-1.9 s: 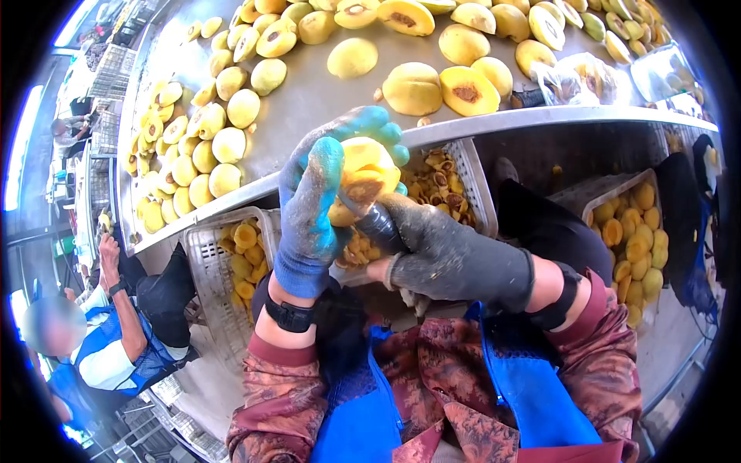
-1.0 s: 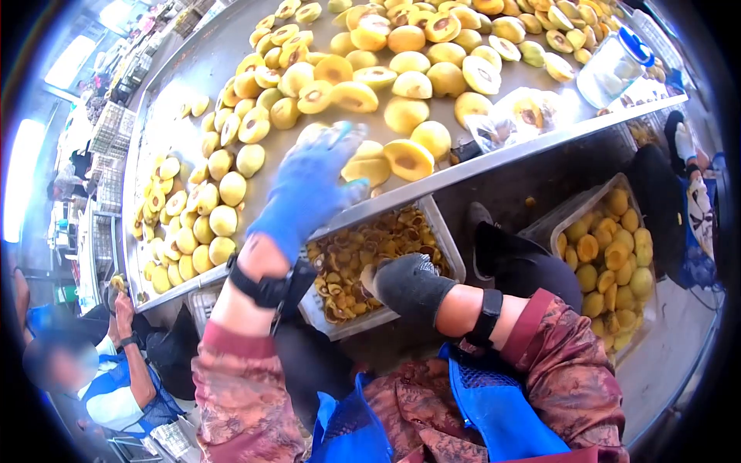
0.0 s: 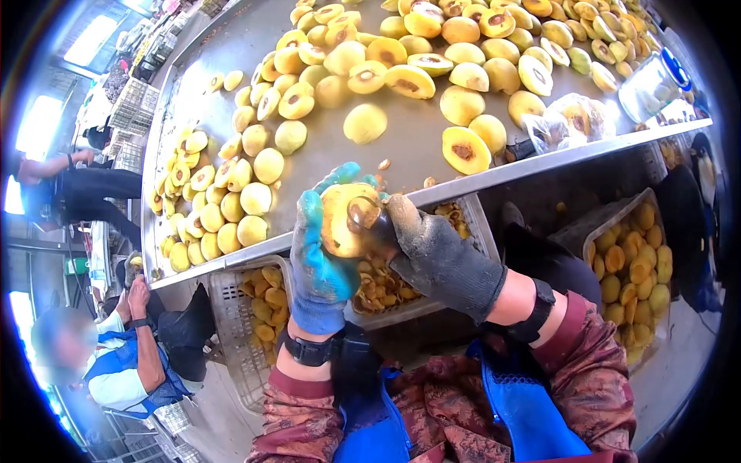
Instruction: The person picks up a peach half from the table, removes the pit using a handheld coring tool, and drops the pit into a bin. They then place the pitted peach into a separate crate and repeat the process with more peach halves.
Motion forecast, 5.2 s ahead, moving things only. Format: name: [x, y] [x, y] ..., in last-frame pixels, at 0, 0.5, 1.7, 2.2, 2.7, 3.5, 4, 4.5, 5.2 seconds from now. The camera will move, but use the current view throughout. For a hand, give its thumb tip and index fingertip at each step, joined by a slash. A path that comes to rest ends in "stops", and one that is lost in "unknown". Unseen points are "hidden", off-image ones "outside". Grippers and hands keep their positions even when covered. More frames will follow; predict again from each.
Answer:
black-handled coring tool: [382, 231] [379, 250] [395, 219] [380, 228] [370, 239] [363, 247] [372, 257] [375, 261] [394, 285]
yellow peach half: [348, 220] [351, 240] [357, 205] [356, 217] [345, 227] [338, 231] [357, 228] [356, 228] [375, 247]
left hand: [298, 193]/[348, 171] [315, 219]/[344, 200] [310, 204]/[341, 166] [312, 208]/[341, 173] [311, 222]/[333, 184] [305, 228]/[326, 186] [334, 222]/[347, 188] [348, 220]/[346, 191] [391, 245]/[395, 217]
right hand: [383, 246]/[384, 213] [376, 263]/[372, 232] [399, 236]/[397, 200] [383, 250]/[380, 212] [376, 273]/[367, 225] [361, 271]/[363, 232] [378, 288]/[370, 250] [374, 293]/[369, 265] [387, 316]/[381, 305]

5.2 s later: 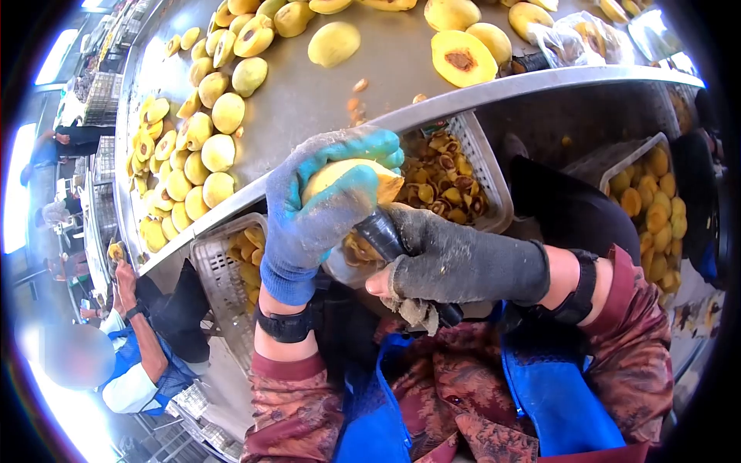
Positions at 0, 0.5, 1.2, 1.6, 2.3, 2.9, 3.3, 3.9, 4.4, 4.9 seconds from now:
black-handled coring tool: [382, 235] [394, 236] [405, 252] [408, 271] [383, 205] hidden hidden [422, 194] [344, 162] [333, 175]
yellow peach half: [352, 185] [361, 182] [373, 188] [374, 205] [362, 159] hidden hidden hidden hidden hidden
yellow peach half: [463, 59] [463, 59] [463, 59] [463, 59] [463, 59] [463, 59] [463, 59] [368, 35] [292, 153] [294, 164]
left hand: [369, 176]/[374, 140] [401, 186]/[385, 142] [415, 205]/[400, 152] [423, 232]/[411, 164] [313, 135]/[352, 111] [214, 265]/[202, 258] [325, 110]/[295, 61] [356, 21]/[362, 9] [208, 142]/[276, 94] [224, 153]/[283, 110]
right hand: [375, 280]/[367, 265] [381, 281]/[380, 263] [388, 296]/[391, 281] [403, 319]/[392, 299] [378, 223]/[381, 197] [441, 203]/[418, 189] [426, 239]/[411, 220] [442, 210]/[423, 176] [344, 200]/[347, 156] [337, 192]/[329, 167]

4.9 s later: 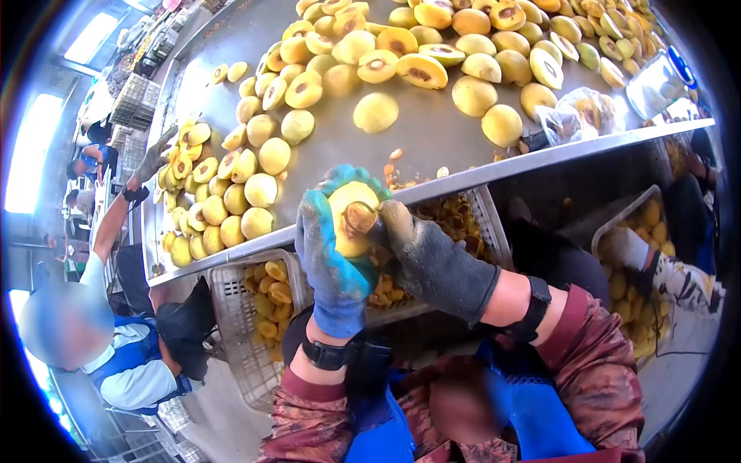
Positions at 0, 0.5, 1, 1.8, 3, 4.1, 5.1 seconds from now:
black-handled coring tool: [377, 229] [375, 236] [378, 238] [398, 268] hidden [395, 217] [392, 258]
yellow peach half: [353, 218] [357, 222] [361, 224] [391, 241] hidden hidden hidden
yellow peach half: [375, 112] [375, 112] [375, 112] [375, 112] [375, 112] [355, 199] [383, 232]
left hand: [305, 201]/[350, 175] [313, 203]/[349, 178] [329, 211]/[356, 186] [385, 206]/[402, 210] [244, 252]/[229, 235] [302, 162]/[359, 145] [376, 204]/[391, 207]
right hand: [379, 243]/[376, 223] [371, 256]/[363, 216] [381, 264]/[357, 210] [400, 294]/[388, 246] [435, 267]/[433, 265] [390, 242]/[392, 207] [404, 279]/[384, 234]

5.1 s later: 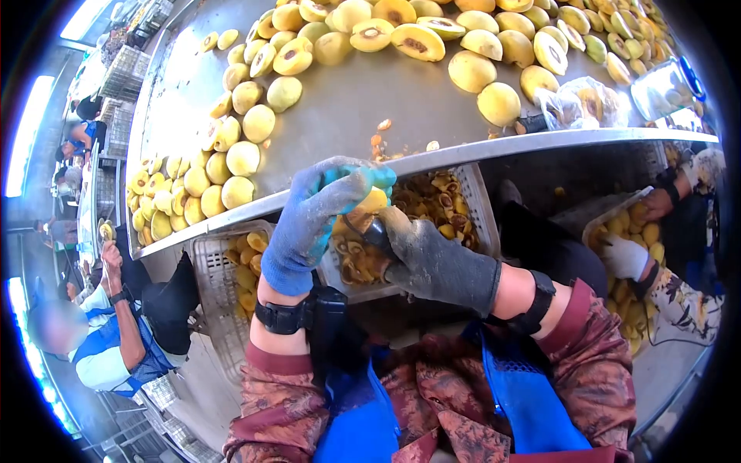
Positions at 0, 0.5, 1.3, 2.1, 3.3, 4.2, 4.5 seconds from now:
black-handled coring tool: [375, 233] [381, 253] hidden [388, 178] [356, 203] [360, 215] [371, 235]
yellow peach half: [366, 205] [372, 221] [232, 252] hidden hidden hidden hidden
yellow peach half: [293, 56] [293, 56] [293, 56] [326, 115] [331, 191] [343, 198] [352, 210]
left hand: [359, 174]/[376, 178] [373, 195]/[384, 194] [220, 215]/[201, 198] [326, 122]/[333, 91] [291, 159]/[323, 137] [322, 165]/[337, 144] [341, 167]/[365, 162]
right hand: [386, 256]/[367, 207] [384, 290]/[368, 271] [427, 255]/[414, 240] [368, 213]/[370, 165] [353, 223]/[354, 196] [357, 236]/[351, 213] [361, 270]/[357, 275]

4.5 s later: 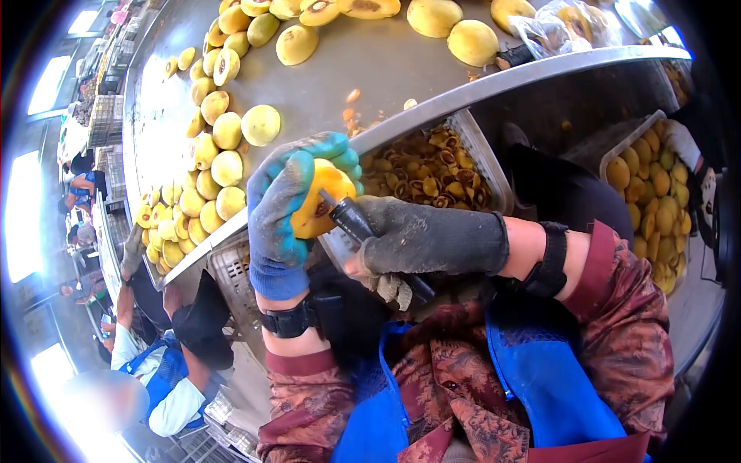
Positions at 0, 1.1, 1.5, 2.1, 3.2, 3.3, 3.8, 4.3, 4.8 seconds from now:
black-handled coring tool: [352, 220] [372, 250] [356, 238] hidden [348, 170] [350, 174] [346, 175] [342, 195] [360, 224]
yellow peach half: [322, 199] [327, 214] [314, 193] [223, 266] hidden hidden hidden hidden hidden
pale greenish peach half: [261, 125] [261, 125] [261, 125] [261, 125] [272, 161] [291, 163] [305, 171] [307, 180] [337, 187]
left hand: [294, 158]/[325, 143] [346, 212]/[369, 170] [275, 175]/[331, 124] [223, 247]/[212, 231] [213, 140]/[270, 108] [235, 141]/[287, 112] [255, 155]/[291, 117] [261, 175]/[291, 133] [307, 160]/[345, 145]
right hand: [348, 260]/[347, 266] [370, 293]/[377, 278] [361, 297]/[359, 282] [432, 213]/[419, 202] [352, 208]/[350, 167] [351, 205]/[352, 167] [354, 191]/[350, 166] [351, 222]/[321, 180] [368, 250]/[350, 209]

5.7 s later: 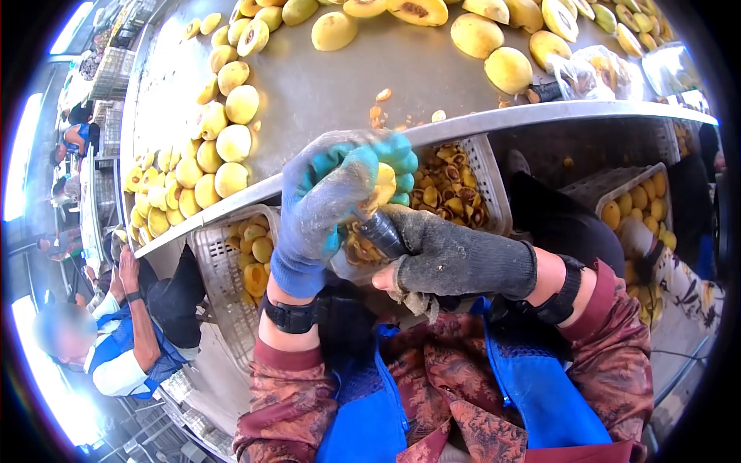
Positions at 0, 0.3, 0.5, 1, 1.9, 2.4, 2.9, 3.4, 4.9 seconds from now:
black-handled coring tool: [382, 235] [392, 255] [395, 254] [395, 222] [395, 175] [379, 153] [366, 172] [379, 201] hidden
pale greenish peach half: [377, 189] [388, 209] [385, 199] [216, 228] hidden hidden hidden hidden hidden
yellow peach half: [333, 31] [333, 31] [333, 31] [333, 31] [313, 39] [336, 143] [337, 152] [360, 165] [213, 231]
left hand: [362, 159]/[385, 147] [375, 190]/[405, 169] [342, 163]/[402, 146] [189, 211]/[214, 184] [305, 13]/[320, 12] [278, 99]/[340, 82] [291, 135]/[320, 93] [317, 127]/[362, 109] [201, 203]/[192, 186]
right hand: [377, 273]/[377, 260] [391, 301]/[391, 280] [393, 299]/[381, 280] [430, 224]/[423, 213] [397, 207]/[393, 168] [378, 184]/[385, 147] [369, 197]/[364, 164] [379, 235]/[370, 192] [429, 224]/[419, 211]

